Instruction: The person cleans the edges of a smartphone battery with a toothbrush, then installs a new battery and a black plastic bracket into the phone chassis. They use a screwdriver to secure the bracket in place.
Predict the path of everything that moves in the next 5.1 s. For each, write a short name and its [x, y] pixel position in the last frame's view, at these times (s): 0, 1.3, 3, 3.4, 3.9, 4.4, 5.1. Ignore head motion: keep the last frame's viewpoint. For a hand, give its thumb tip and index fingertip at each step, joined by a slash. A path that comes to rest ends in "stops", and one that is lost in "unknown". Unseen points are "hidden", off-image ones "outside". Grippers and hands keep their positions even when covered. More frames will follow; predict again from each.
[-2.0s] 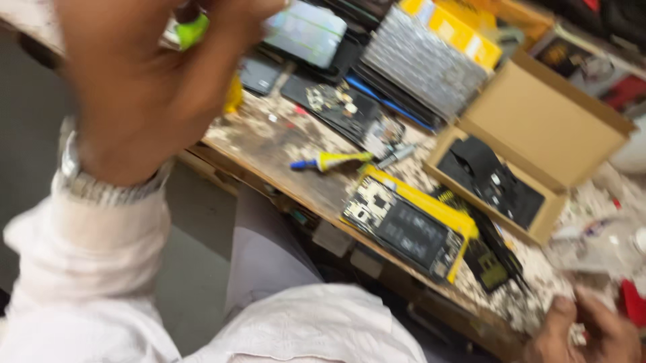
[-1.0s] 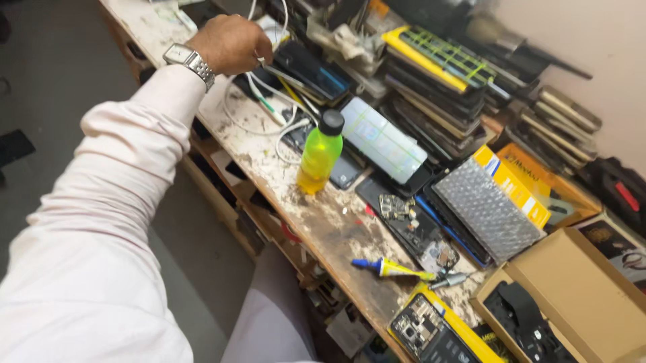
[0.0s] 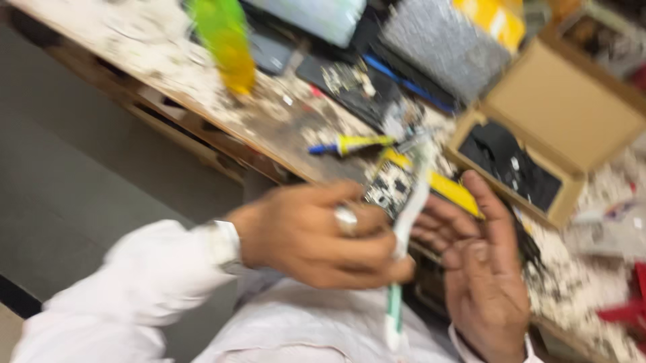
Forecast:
white and green toothbrush: [403, 242] outside outside [596, 325] [482, 220] [629, 350] outside
right hand: [476, 239]/[478, 194] outside outside [585, 323]/[595, 316] [468, 213]/[464, 199] [624, 336]/[592, 327] outside

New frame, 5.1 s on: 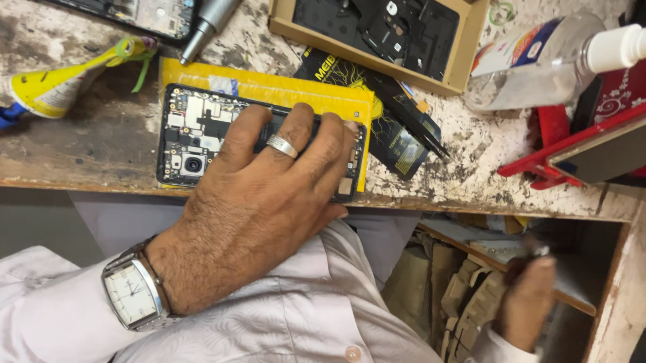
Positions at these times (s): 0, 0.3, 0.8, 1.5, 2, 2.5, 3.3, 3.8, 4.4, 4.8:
white and green toothbrush: [539, 254] [488, 188] [430, 131] [460, 130] [461, 128] [459, 131] [453, 123] [456, 127] [457, 126] [445, 119]
right hand: [538, 258]/[518, 250] [478, 181]/[485, 163] [398, 137]/[387, 125] [403, 127]/[389, 112] [404, 128]/[391, 118] [404, 131]/[393, 120] [403, 126]/[394, 114] [404, 127]/[393, 121] [407, 129]/[395, 114] [396, 126]/[387, 115]

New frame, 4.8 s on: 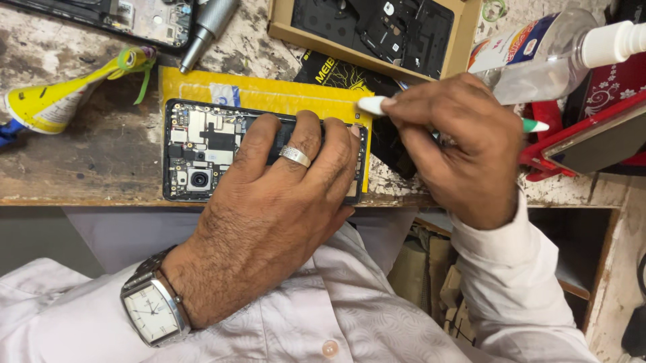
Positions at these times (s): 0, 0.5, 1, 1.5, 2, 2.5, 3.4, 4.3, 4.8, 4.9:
white and green toothbrush: [452, 115] [446, 127] [469, 129] [463, 127] [463, 126] [468, 123] [481, 126] [508, 139] [498, 150] [493, 152]
left hand: [344, 208]/[339, 128] [349, 207]/[347, 126] [352, 210]/[356, 131] [349, 214]/[354, 132] [346, 212]/[352, 132] [347, 213]/[352, 133] [349, 212]/[355, 132] [347, 222]/[349, 132] [300, 226]/[294, 128] [300, 224]/[291, 130]
right hand: [401, 124]/[391, 113] [406, 128]/[395, 117] [424, 122]/[426, 114] [410, 126]/[402, 115] [407, 130]/[398, 115] [402, 136]/[391, 120] [406, 135]/[399, 123] [499, 136]/[504, 137] [483, 137]/[491, 145] [479, 147]/[488, 149]

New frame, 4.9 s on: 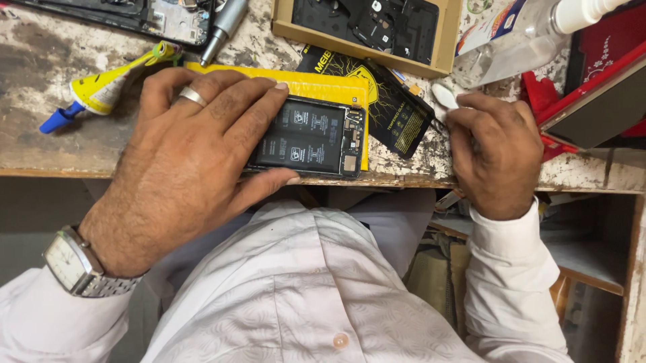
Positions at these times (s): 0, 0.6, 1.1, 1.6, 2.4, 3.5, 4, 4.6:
white and green toothbrush: [466, 121] hidden hidden hidden hidden hidden [485, 172] [485, 172]
opened smartphone with exposed battery: [277, 133] [277, 133] [277, 133] [277, 133] [277, 133] [281, 97] [263, 87] [299, 97]
left hand: [289, 179]/[276, 87] [287, 183]/[269, 91] [285, 181]/[263, 89] [284, 179]/[262, 88] [281, 183]/[259, 91] [175, 170]/[138, 107] [257, 152]/[228, 90] [293, 130]/[301, 93]
right hand: [454, 120]/[460, 117] [366, 111]/[368, 98] [375, 117]/[363, 109] [382, 127]/[354, 111] [383, 130]/[350, 112] [311, 162]/[317, 53] [275, 180]/[320, 66] [341, 63]/[334, 34]

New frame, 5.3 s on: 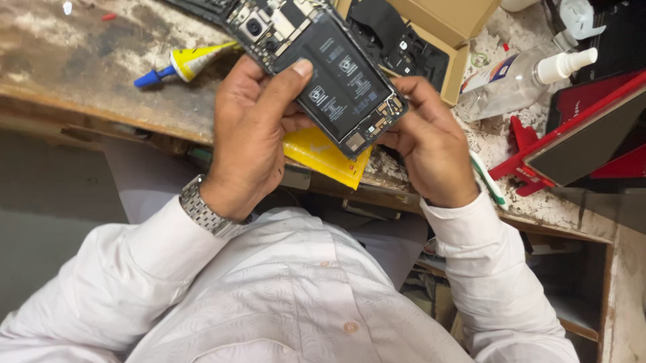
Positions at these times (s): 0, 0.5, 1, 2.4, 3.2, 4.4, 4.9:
opened smartphone with exposed battery: [313, 63] [345, 89] [354, 97] [359, 97] [356, 88] [333, 79] [306, 68]
left hand: [299, 68]/[302, 61] [341, 106]/[345, 86] [355, 117]/[362, 93] [353, 115]/[359, 95] [346, 118]/[346, 85] [336, 99]/[325, 55] [320, 96]/[307, 56]
right hand: [401, 104]/[384, 90] [397, 83]/[389, 61] [386, 78]/[386, 68] [394, 79]/[391, 64] [393, 89]/[401, 75] [377, 111]/[379, 99] [439, 89]/[440, 75]

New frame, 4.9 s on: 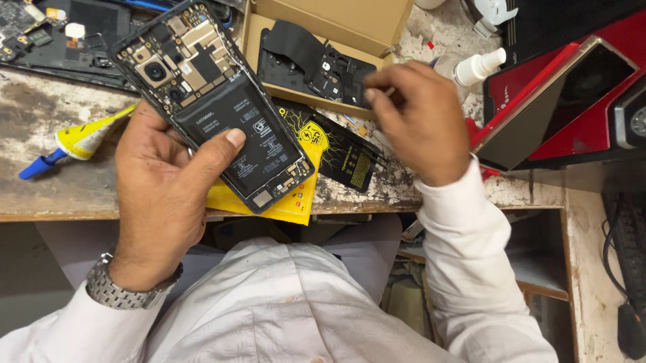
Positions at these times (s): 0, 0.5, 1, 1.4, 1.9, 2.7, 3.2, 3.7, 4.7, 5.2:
opened smartphone with exposed battery: [212, 106] [214, 105] [214, 108] [217, 111] [208, 118] [206, 119] [210, 120] [211, 113] [222, 88] [215, 85]
small black plastic bracket: hidden hidden [360, 81] [369, 76] [329, 134] [267, 186] [260, 185] [261, 180] [287, 164] [288, 158]
left hand: [234, 136]/[209, 93] [236, 141]/[214, 97] [237, 142]/[215, 99] [236, 142]/[217, 102] [218, 131]/[196, 91] [213, 131]/[196, 98] [211, 127]/[200, 104] [212, 125]/[196, 95] [259, 148]/[201, 70] [274, 160]/[204, 77]
right hand: [374, 94]/[372, 79] [356, 96]/[357, 71] [355, 93]/[365, 60] [366, 71]/[367, 59] [337, 134]/[342, 122] [287, 190]/[287, 172] [280, 188]/[271, 165] [279, 186]/[267, 165] [297, 166]/[313, 117] [319, 150]/[309, 127]

